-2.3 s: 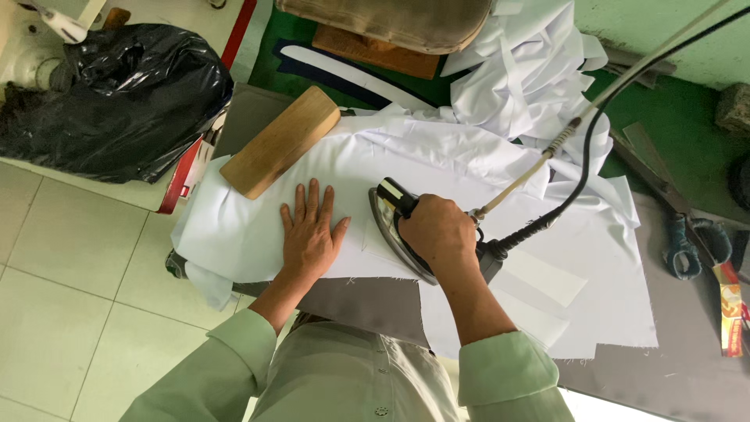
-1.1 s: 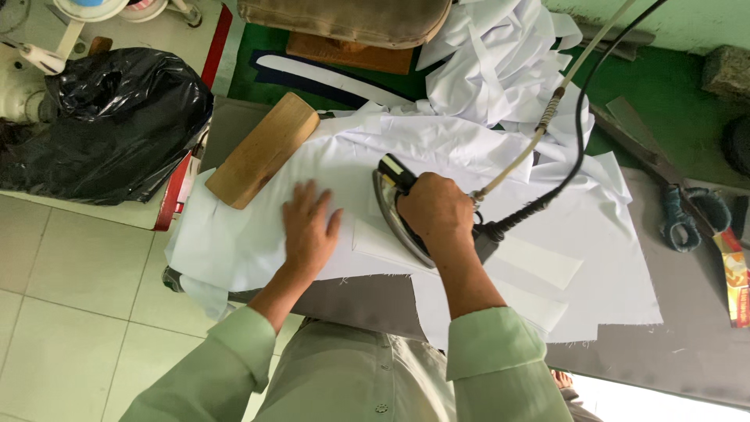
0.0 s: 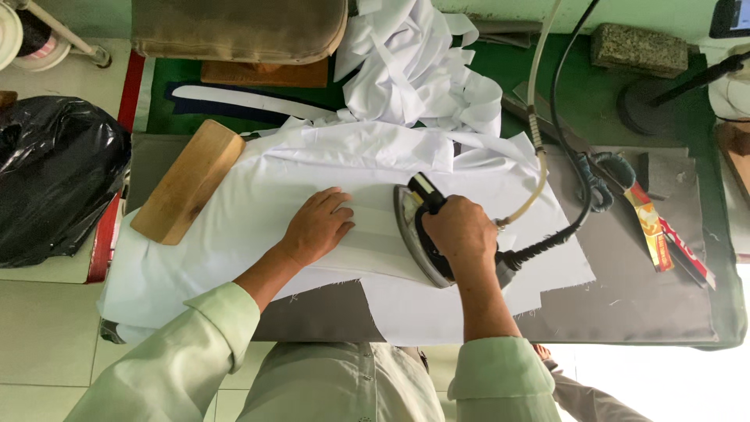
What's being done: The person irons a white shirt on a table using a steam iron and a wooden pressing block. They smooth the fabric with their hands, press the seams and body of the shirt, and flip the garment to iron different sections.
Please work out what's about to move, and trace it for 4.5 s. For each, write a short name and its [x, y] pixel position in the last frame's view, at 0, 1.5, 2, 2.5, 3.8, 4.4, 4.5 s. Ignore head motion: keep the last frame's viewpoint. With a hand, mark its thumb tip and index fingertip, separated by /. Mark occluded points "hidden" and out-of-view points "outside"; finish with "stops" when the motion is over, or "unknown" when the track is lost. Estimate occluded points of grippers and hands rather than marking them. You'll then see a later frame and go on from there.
steam iron with black handle: [446, 234] [459, 222] [396, 217] [339, 201] [323, 218] [321, 193] [320, 189]
left hand: [350, 223]/[349, 213] [311, 212]/[291, 174] [285, 220]/[263, 186] [273, 237]/[246, 208] [269, 240]/[239, 214] stops
right hand: [431, 216]/[445, 218] [440, 215]/[439, 209] [374, 215]/[380, 207] [321, 196]/[326, 192] [303, 218]/[309, 215] [301, 189]/[308, 186] [298, 186]/[308, 183]

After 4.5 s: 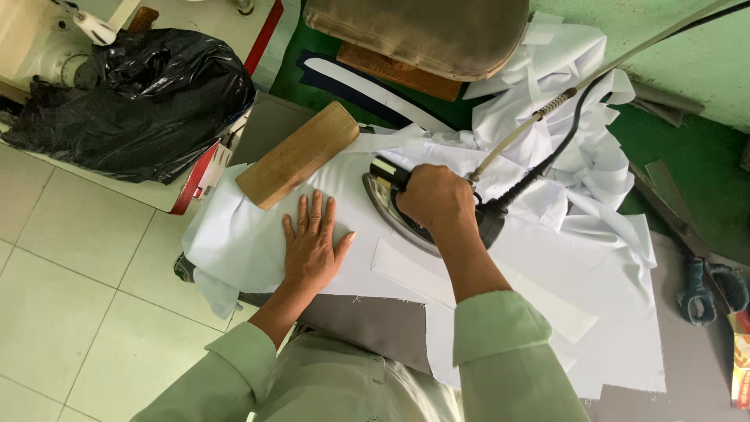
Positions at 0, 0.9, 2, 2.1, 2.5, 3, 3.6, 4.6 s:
steam iron with black handle: [431, 209] [424, 219] [515, 280] [526, 286] [567, 313] [601, 336] [615, 339] [561, 286]
left hand: [352, 236]/[331, 199] [352, 234]/[331, 199] [435, 260]/[435, 234] [445, 269]/[448, 240] [483, 290]/[494, 248] [495, 292]/[510, 246] [496, 296]/[515, 238] [381, 231]/[366, 187]
right hand: [413, 200]/[418, 197] [408, 210]/[412, 208] [503, 256]/[513, 260] [513, 259]/[523, 266] [562, 287]/[569, 294] [601, 309]/[608, 317] [615, 316]/[619, 314] [549, 276]/[541, 265]

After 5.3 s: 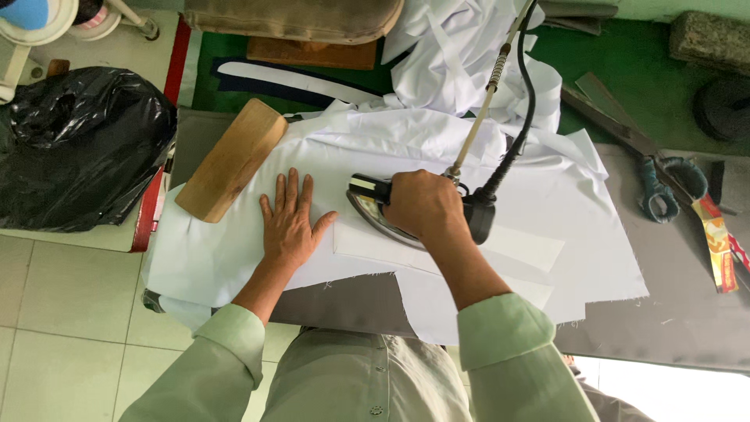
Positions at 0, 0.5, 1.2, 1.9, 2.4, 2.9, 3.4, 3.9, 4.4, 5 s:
steam iron with black handle: [420, 211] [385, 199] [373, 208] [372, 209] [372, 208] [373, 208] [377, 207] [465, 230] [513, 245] [562, 264]
wooden pressing block: [231, 161] [231, 161] [231, 161] [231, 161] [231, 161] [231, 161] [231, 161] [235, 152] [374, 210] [433, 221]
left hand: [335, 215]/[309, 178] [323, 235]/[293, 201] [322, 235]/[292, 202] [322, 234]/[293, 202] [322, 234]/[293, 202] [323, 234]/[293, 201] [280, 171]/[261, 150] [271, 150]/[244, 106] [403, 238]/[423, 205] [458, 253]/[489, 219]
right hand: [400, 206]/[402, 203] [366, 195]/[369, 192] [354, 200]/[358, 204] [354, 201]/[357, 205] [355, 202]/[358, 206] [356, 202]/[358, 207] [350, 202]/[364, 200] [448, 211]/[457, 208] [499, 227]/[508, 224] [558, 242]/[567, 246]

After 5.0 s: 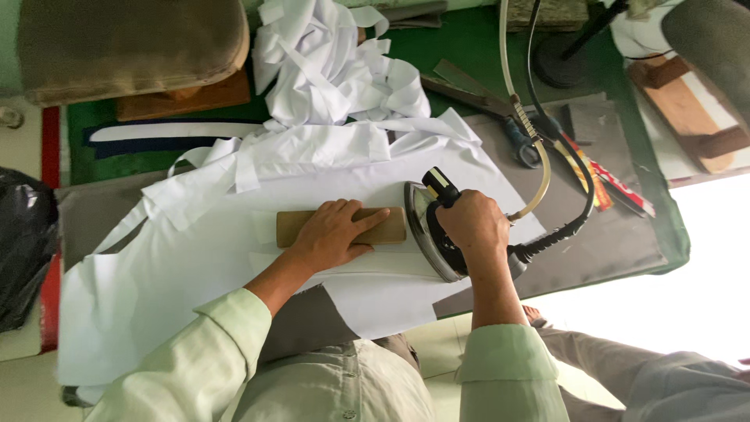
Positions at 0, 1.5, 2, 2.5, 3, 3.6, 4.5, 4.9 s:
steam iron with black handle: [456, 231] [326, 222] [281, 213] [292, 221] [383, 214] [473, 223] [404, 218] [327, 220]
wooden pressing block: [341, 227] [184, 215] [166, 226] [169, 230] [247, 244] [347, 217] [228, 222] [178, 238]
left hand: [370, 249]/[386, 211] [224, 207]/[200, 170] [208, 205]/[181, 182] [213, 218]/[183, 186] [284, 256]/[286, 216] [377, 240]/[393, 206] [265, 224]/[259, 184] [218, 228]/[194, 195]
right hand: [446, 212]/[457, 213] [302, 224]/[309, 215] [255, 210]/[266, 207] [268, 218]/[279, 212] [362, 204]/[376, 199] [461, 209]/[474, 205] [385, 219]/[385, 212] [302, 222]/[311, 213]

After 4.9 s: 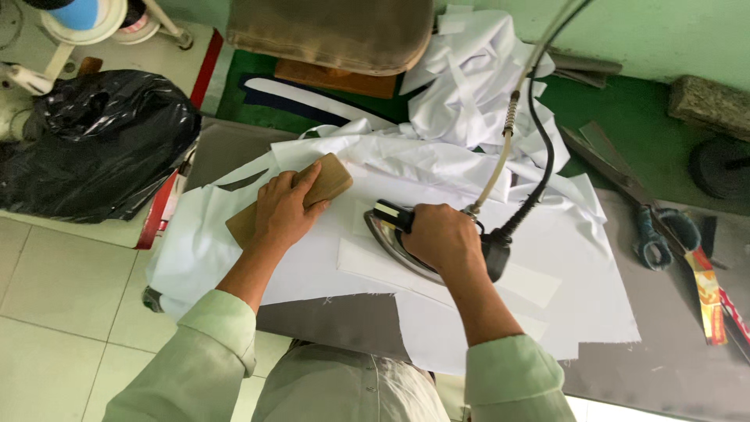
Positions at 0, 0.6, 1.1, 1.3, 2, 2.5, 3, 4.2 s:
steam iron with black handle: [436, 243] [394, 215] [391, 231] [397, 238] [499, 266] [543, 293] [584, 307] [520, 269]
wooden pressing block: [289, 200] [270, 203] [269, 205] [269, 203] [276, 202] [403, 232] [456, 260] [351, 209]
left hand: [324, 204]/[317, 167] [308, 203]/[296, 164] [308, 204]/[295, 165] [309, 202]/[294, 165] [310, 204]/[305, 163] [426, 261]/[452, 231] [474, 294]/[507, 270] [383, 220]/[389, 181]
right hand: [414, 236]/[421, 229] [373, 209]/[385, 205] [371, 231]/[377, 226] [379, 236]/[383, 230] [485, 248]/[497, 248] [534, 270]/[541, 274] [578, 281]/[589, 289] [500, 259]/[498, 250]

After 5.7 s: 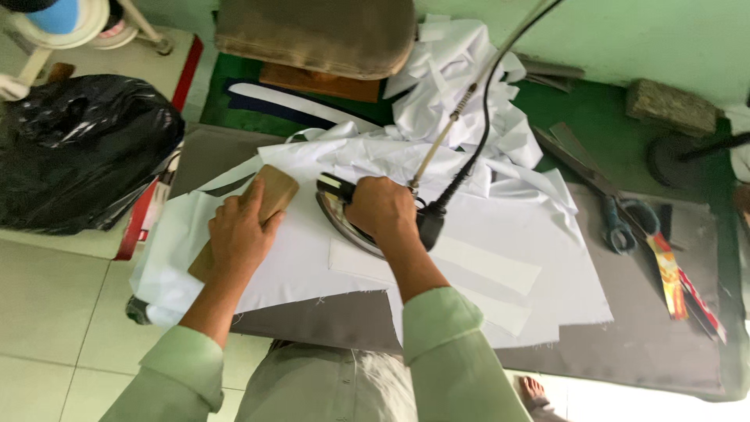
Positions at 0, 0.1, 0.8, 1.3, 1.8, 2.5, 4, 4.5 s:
steam iron with black handle: [376, 216] [376, 216] [458, 250] [534, 277] [567, 278] [518, 268] [404, 227] [490, 258]
wooden pressing block: [244, 224] [243, 226] [327, 230] [397, 236] [445, 251] [349, 215] [269, 216] [269, 216]
left hand: [281, 216]/[257, 180] [281, 218]/[257, 181] [356, 252]/[370, 223] [422, 265]/[444, 234] [467, 274]/[489, 245] [383, 219]/[383, 182] [457, 335]/[457, 323] [534, 340]/[531, 313]
right hand: [360, 206]/[365, 204] [363, 205]/[367, 203] [444, 235]/[456, 232] [523, 259]/[533, 259] [556, 260]/[563, 257] [497, 259]/[500, 254] [379, 233]/[402, 224] [461, 269]/[484, 260]

